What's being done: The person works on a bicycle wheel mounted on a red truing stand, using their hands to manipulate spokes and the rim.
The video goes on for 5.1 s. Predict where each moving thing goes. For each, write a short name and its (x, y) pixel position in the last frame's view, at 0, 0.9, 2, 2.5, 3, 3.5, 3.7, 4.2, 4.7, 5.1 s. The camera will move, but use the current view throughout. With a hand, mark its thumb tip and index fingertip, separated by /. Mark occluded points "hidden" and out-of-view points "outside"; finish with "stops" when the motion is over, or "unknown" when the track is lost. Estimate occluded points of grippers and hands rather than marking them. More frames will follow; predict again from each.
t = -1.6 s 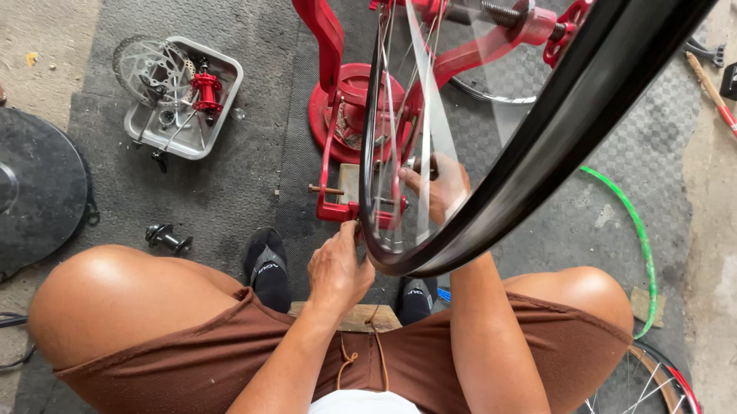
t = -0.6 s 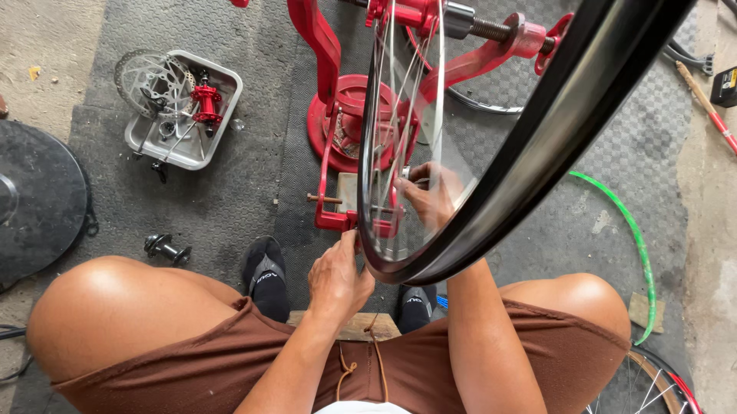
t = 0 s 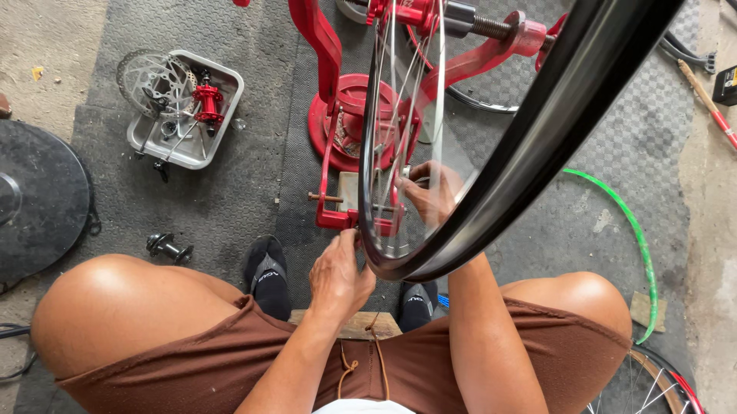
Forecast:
black-rimmed bicycle wheel with red hub: (481, 129) (461, 119) (448, 121) (444, 131) (441, 133) (349, 137) (285, 139) (268, 148) (272, 139) (304, 138)
small silver spoke wrench: (407, 174) (406, 173) (410, 172) (407, 172) (402, 173) (372, 186) (357, 183) (352, 192) (350, 192) (354, 179)
left hand: (378, 255)/(357, 233) (385, 245)/(359, 233) (389, 263)/(365, 228) (380, 262)/(363, 245) (382, 254)/(345, 205) (378, 237)/(366, 205) (370, 230)/(351, 199) (374, 227)/(344, 193) (373, 235)/(356, 195) (387, 245)/(366, 214)
right hand: (395, 178)/(410, 177) (396, 176)/(420, 159) (402, 180)/(420, 155) (398, 178)/(417, 154) (395, 183)/(399, 165) (368, 195)/(367, 175) (354, 194)/(355, 173) (352, 203)/(352, 186) (364, 198)/(350, 182) (362, 181)/(358, 170)

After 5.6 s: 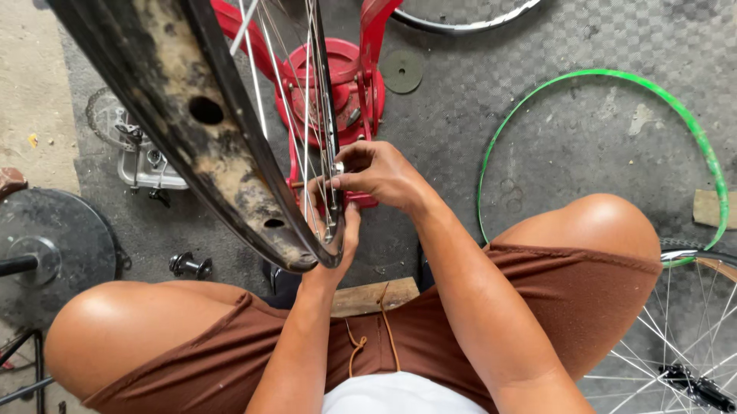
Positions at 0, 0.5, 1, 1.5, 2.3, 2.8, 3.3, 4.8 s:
black-rimmed bicycle wheel with red hub: (236, 132) (242, 129) (239, 124) (256, 120) (257, 117) (253, 119) (246, 122) (238, 117)
left hand: (353, 202)/(327, 176) (356, 201)/(324, 178) (342, 206)/(336, 195) (358, 202)/(334, 175) (344, 199)/(332, 180) (354, 208)/(331, 178) (354, 205)/(337, 182) (351, 209)/(309, 173)
right hand: (333, 182)/(334, 164) (336, 181)/(332, 165) (330, 175)/(340, 179) (339, 167)/(328, 155) (325, 177)/(341, 155) (331, 176)/(317, 170) (334, 184)/(324, 174) (334, 179)/(318, 169)

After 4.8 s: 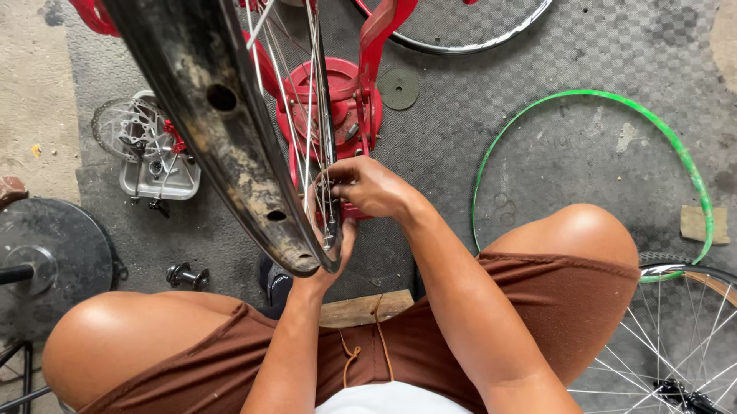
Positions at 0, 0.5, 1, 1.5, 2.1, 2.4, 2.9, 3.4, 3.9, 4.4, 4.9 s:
black-rimmed bicycle wheel with red hub: (242, 132) (241, 136) (235, 136) (223, 135) (223, 131) (226, 131) (225, 129) (225, 128) (221, 127) (212, 141) (216, 140)
small silver spoke wrench: (324, 181) (317, 170) (334, 177) (326, 183) (324, 185) (321, 161) (335, 176) (329, 183) (326, 182) (335, 172) (329, 185)
left hand: (349, 220)/(309, 185) (355, 229)/(322, 205) (347, 213)/(328, 192) (348, 215)/(320, 193) (343, 215)/(330, 201) (356, 219)/(331, 200) (351, 212)/(329, 193) (353, 216)/(305, 178) (356, 226)/(338, 206) (350, 214)/(321, 187) (345, 221)/(302, 184)
right hand: (333, 192)/(317, 181) (324, 170)/(322, 161) (326, 190)/(332, 167) (323, 200)/(329, 177) (328, 201)/(319, 185) (325, 166)/(327, 157) (331, 190)/(336, 170) (325, 189)/(313, 182) (325, 184)/(317, 180) (330, 184)/(343, 176) (331, 194)/(312, 183)

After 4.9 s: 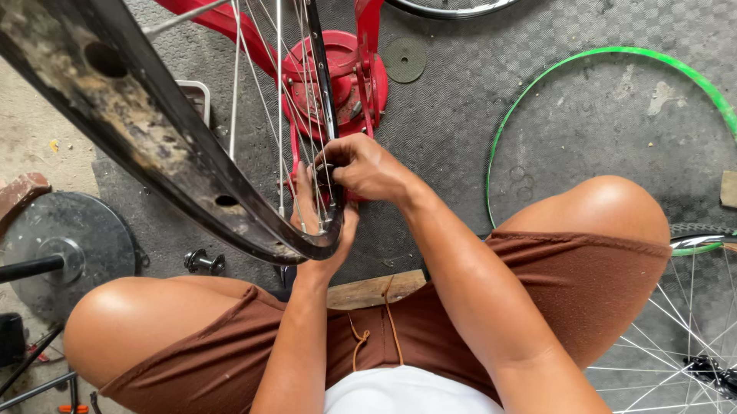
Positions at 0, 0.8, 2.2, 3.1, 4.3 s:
black-rimmed bicycle wheel with red hub: (205, 127) (207, 128) (215, 124) (223, 121) (218, 124)
small silver spoke wrench: (326, 168) (342, 145) (320, 144) (330, 163) (326, 164)
left hand: (344, 204)/(297, 168) (349, 198)/(316, 175) (357, 208)/(328, 189) (352, 202)/(313, 176) (357, 204)/(317, 173)
right hand: (329, 177)/(309, 166) (338, 158)/(352, 154) (330, 143)/(326, 134) (336, 176)/(328, 157) (331, 177)/(332, 153)

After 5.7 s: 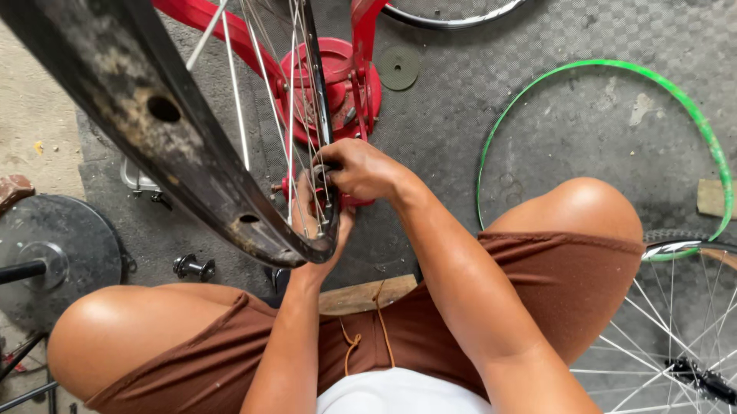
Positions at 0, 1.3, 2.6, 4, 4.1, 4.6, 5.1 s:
small silver spoke wrench: (320, 170) (323, 172) (337, 142) (320, 153) (334, 146) (329, 171) (323, 173)
left hand: (345, 211)/(304, 179) (350, 206)/(311, 178) (352, 211)/(311, 182) (356, 218)/(324, 195) (351, 209)/(329, 191) (346, 203)/(318, 180) (348, 212)/(298, 174)
right hand: (328, 178)/(317, 169) (330, 182)/(321, 165) (329, 150)/(336, 121) (331, 156)/(328, 146) (336, 154)/(342, 150) (325, 183)/(334, 161) (326, 183)/(310, 173)

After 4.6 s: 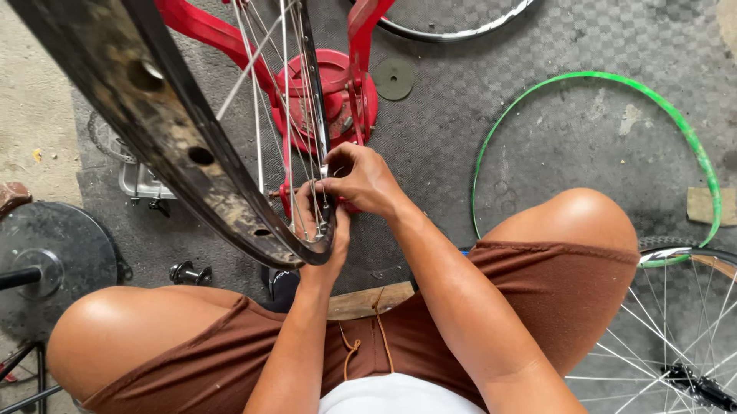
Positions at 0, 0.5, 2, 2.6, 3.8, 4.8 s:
small silver spoke wrench: (324, 173) (317, 175) (336, 161) (319, 173) stops
left hand: (340, 205)/(312, 182) (342, 213)/(292, 176) (344, 204)/(317, 182) (342, 214)/(292, 177) (338, 207)/(311, 184) (346, 210)/(302, 182)
right hand: (319, 185)/(328, 163) (320, 185)/(304, 175) (330, 175)/(334, 158) (314, 183)/(305, 175) (317, 187)/(320, 168) (335, 187)/(323, 180)

